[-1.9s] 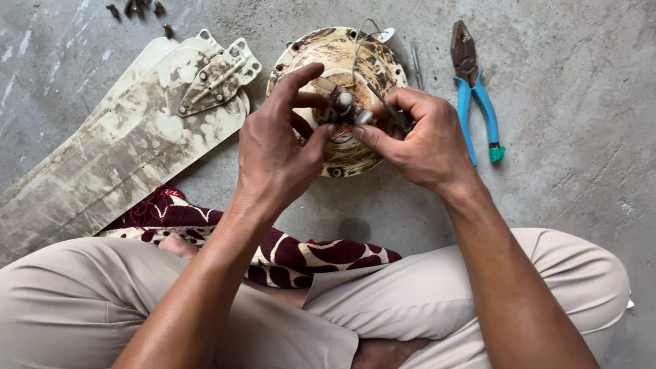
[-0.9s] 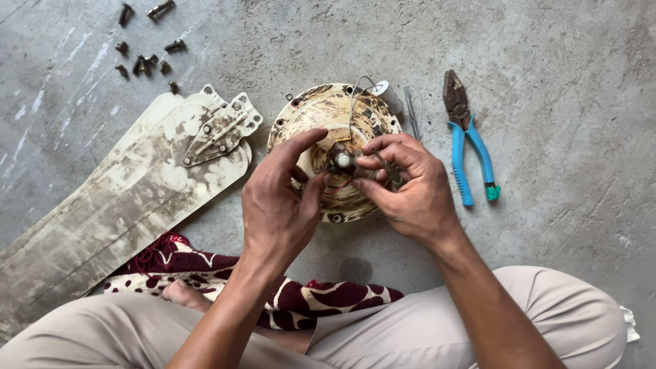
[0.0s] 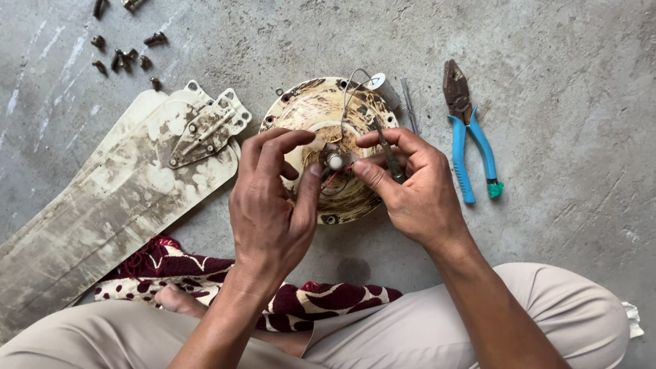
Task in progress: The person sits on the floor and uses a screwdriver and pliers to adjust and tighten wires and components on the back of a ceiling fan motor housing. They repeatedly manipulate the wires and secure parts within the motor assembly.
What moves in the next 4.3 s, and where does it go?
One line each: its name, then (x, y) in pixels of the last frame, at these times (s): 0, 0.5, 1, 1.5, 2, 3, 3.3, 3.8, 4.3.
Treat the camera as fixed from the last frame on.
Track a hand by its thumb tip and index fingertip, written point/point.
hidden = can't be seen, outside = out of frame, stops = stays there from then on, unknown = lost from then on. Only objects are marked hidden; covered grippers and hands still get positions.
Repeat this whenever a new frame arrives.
round cream ceiling fan motor housing: (329, 150) (330, 152) (329, 152) (330, 153) (334, 151) (342, 142) (341, 142) (340, 143) (337, 147)
small translucent tester screwdriver: (391, 158) (389, 157) (384, 162) (384, 167) (396, 171) (400, 176) (395, 172) (388, 179) (425, 143)
left hand: (317, 163)/(305, 136) (344, 189)/(322, 171) (336, 190)/(322, 177) (326, 195)/(324, 190) (332, 180)/(297, 131) (324, 174)/(316, 125) (320, 173)/(311, 119) (357, 190)/(321, 112) (328, 184)/(319, 110)
right hand: (355, 166)/(357, 146) (355, 162)/(359, 153) (349, 191)/(354, 145) (354, 186)/(352, 154) (358, 175)/(362, 157) (361, 172)/(362, 154) (357, 177)/(361, 158) (358, 176)/(368, 173) (383, 143)/(398, 116)

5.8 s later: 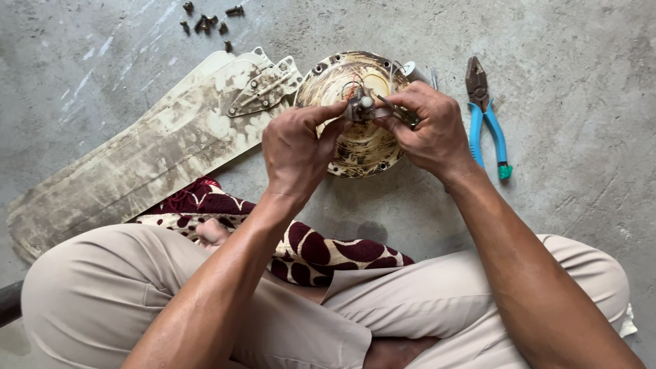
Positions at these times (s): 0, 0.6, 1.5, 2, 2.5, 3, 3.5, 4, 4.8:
small translucent tester screwdriver: (404, 114) (407, 115) (404, 118) (407, 117) (410, 113) (409, 116) (408, 114) (415, 105) (407, 115)
left hand: (346, 117)/(343, 109) (348, 118)/(351, 105) (347, 108)/(344, 112) (350, 109)/(353, 98) (356, 108)/(356, 101) (359, 116)/(358, 111) (359, 116)/(354, 105) (358, 119)/(353, 105) (362, 116)/(360, 102)

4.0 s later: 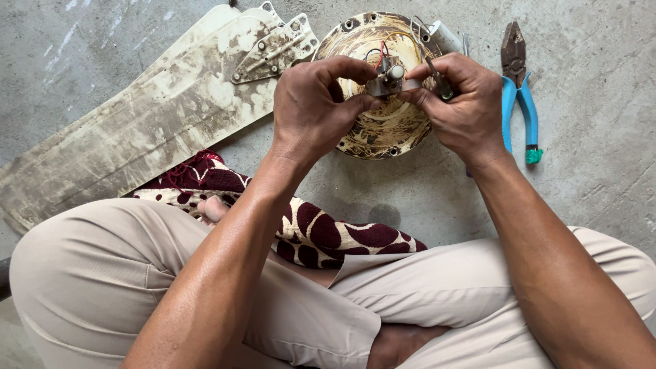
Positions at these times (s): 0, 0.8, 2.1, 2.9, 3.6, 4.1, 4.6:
small translucent tester screwdriver: (440, 81) (430, 93) (441, 99) (431, 105) (446, 87) (444, 98) (444, 97)
left hand: (374, 95)/(370, 79) (379, 93)/(379, 75) (371, 87)/(377, 81) (377, 95)/(384, 72) (380, 88)/(378, 70) (376, 85)/(380, 74) (376, 94)/(380, 75)

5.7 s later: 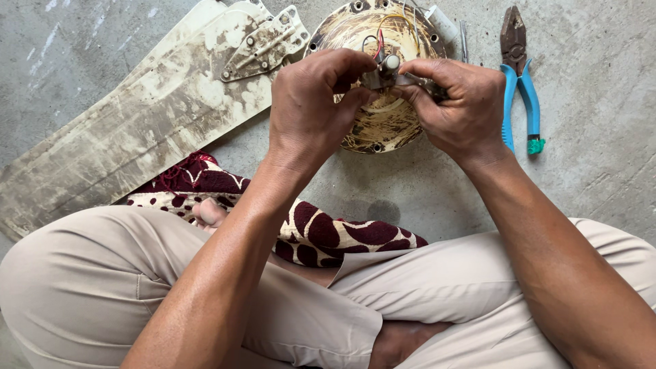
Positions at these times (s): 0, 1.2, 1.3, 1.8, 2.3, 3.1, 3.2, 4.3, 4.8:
right hand: (397, 82)/(402, 70) (400, 81)/(402, 73) (403, 80)/(401, 74) (399, 81)/(402, 72) (401, 80)/(403, 72) (401, 79)/(405, 69) (403, 79)/(405, 70) (401, 78)/(407, 70) (413, 78)/(407, 70)

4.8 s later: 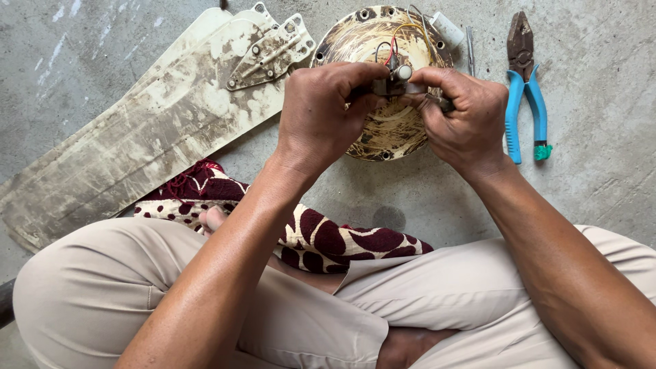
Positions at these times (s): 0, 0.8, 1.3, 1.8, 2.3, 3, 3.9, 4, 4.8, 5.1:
small translucent tester screwdriver: (442, 103) (437, 105) (437, 105) (445, 105) (464, 125) (409, 178) stops
left hand: (381, 94)/(388, 70) (382, 92)/(390, 67) (379, 92)/(388, 69) (374, 87)/(382, 75) (372, 96)/(379, 67) (382, 91)/(381, 76) (379, 102)/(365, 42) (383, 103)/(365, 31) (387, 104)/(377, 37) (391, 100)/(398, 66)
right hand: (418, 85)/(412, 78) (417, 83)/(412, 80) (415, 85)/(414, 80) (401, 93)/(405, 72) (430, 121)/(426, 121) (377, 137)/(455, 59) (383, 104)/(413, 63) (389, 106)/(412, 67) (390, 104)/(415, 66) (391, 103)/(424, 59)

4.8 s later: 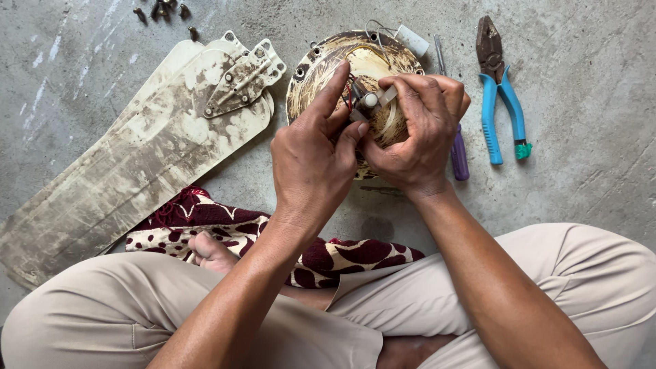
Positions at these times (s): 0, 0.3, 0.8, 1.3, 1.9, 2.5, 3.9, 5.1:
left hand: (359, 127)/(340, 64) (362, 124)/(365, 90) (362, 118)/(362, 90) (360, 121)/(358, 90) (340, 130)/(351, 70) (355, 124)/(367, 86) (369, 139)/(362, 90) (365, 135)/(362, 91)
right hand: (365, 124)/(384, 85) (366, 123)/(394, 77) (361, 128)/(385, 98) (372, 129)/(383, 108) (345, 131)/(383, 113) (352, 131)/(383, 105) (422, 125)/(433, 109) (375, 135)/(383, 119)

